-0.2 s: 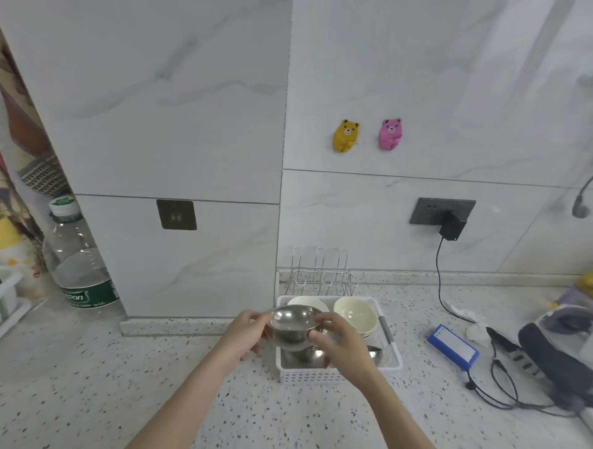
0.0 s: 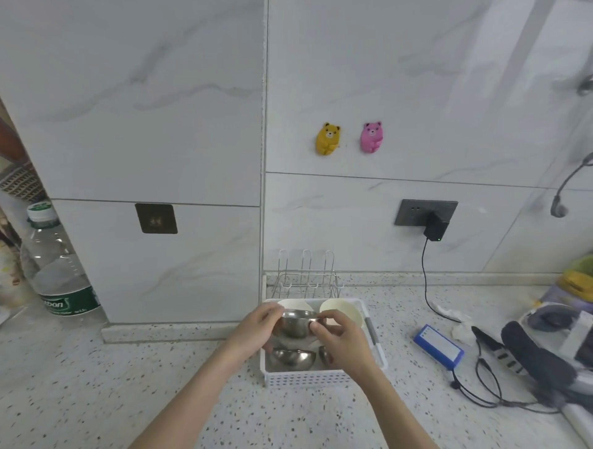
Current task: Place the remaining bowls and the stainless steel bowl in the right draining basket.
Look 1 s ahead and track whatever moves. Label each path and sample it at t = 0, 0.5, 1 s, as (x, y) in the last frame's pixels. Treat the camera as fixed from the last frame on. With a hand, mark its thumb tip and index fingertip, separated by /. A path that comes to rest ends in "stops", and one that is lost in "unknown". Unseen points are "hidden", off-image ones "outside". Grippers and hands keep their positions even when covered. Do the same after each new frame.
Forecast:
left hand: (282, 304)/(286, 308) (299, 309)/(290, 313) (292, 314)/(281, 317)
right hand: (311, 323)/(315, 320) (320, 305)/(322, 328) (311, 310)/(317, 331)

